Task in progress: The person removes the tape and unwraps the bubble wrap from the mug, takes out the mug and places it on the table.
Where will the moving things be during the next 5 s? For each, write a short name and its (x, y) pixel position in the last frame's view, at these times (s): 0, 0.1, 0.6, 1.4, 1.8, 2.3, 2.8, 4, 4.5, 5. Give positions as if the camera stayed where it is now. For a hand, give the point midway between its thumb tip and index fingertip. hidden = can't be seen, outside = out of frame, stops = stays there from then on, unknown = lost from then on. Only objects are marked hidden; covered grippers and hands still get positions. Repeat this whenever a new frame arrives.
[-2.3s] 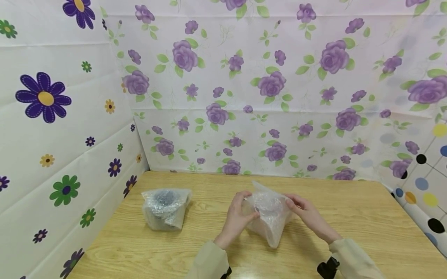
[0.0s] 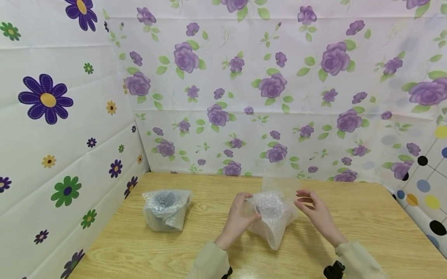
right hand: (292, 194) (290, 196) (283, 203) (276, 206) stops

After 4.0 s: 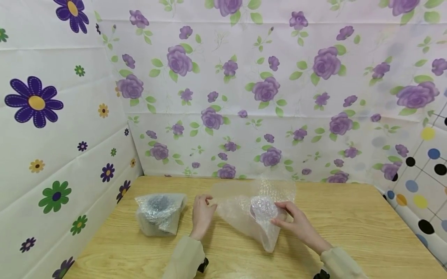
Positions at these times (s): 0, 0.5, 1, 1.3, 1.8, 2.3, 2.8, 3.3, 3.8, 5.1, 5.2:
left hand: (213, 199) (212, 214) (215, 201) (225, 198) (239, 200) (249, 206) stops
right hand: (270, 210) (270, 211) (270, 211) (270, 210) (271, 210) (270, 210) (270, 210) (270, 209) (273, 204) (290, 207) (293, 207)

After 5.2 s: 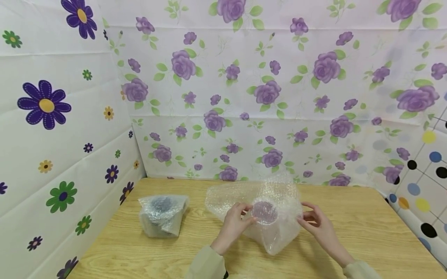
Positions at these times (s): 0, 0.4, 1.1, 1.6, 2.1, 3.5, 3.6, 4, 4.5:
right hand: (295, 209) (301, 214) (317, 226) (321, 227) (323, 232) (313, 208) (309, 206) (291, 198) (281, 200)

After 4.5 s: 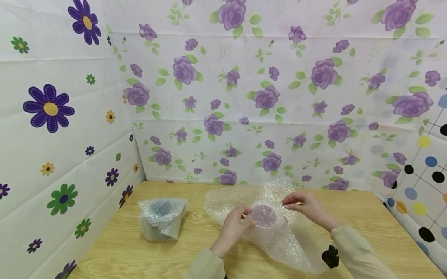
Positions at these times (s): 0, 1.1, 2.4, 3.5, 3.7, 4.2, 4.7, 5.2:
clear bubble wrap sheet: (270, 223) (270, 223) (267, 223) (266, 231) stops
left hand: (251, 215) (251, 215) (251, 211) (237, 247) (233, 256) (228, 270) (230, 265) (230, 266)
right hand: (280, 203) (277, 212) (273, 213) stops

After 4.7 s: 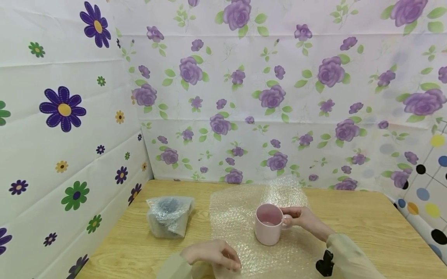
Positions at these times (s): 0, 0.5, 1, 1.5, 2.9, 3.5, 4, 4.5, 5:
pink mug: (269, 225) (269, 225) (269, 225) (269, 224) (291, 218) (316, 213) (336, 211) (345, 215) (347, 219)
right hand: (276, 213) (276, 213) (277, 213) (281, 214) (305, 211) (330, 207) (350, 207) (360, 212) (363, 216)

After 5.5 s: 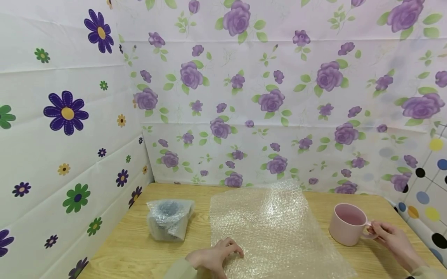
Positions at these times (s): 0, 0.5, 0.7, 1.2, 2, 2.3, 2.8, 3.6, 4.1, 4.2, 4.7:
left hand: (234, 265) (233, 265) (234, 265) (232, 259) (203, 214) (190, 206) (171, 203) (156, 203) (150, 205) (150, 206) (152, 209)
right hand: (364, 222) (364, 223) (363, 222) (366, 218) (321, 194) (299, 192) (264, 197) (220, 206) (205, 204) (202, 203) (193, 204)

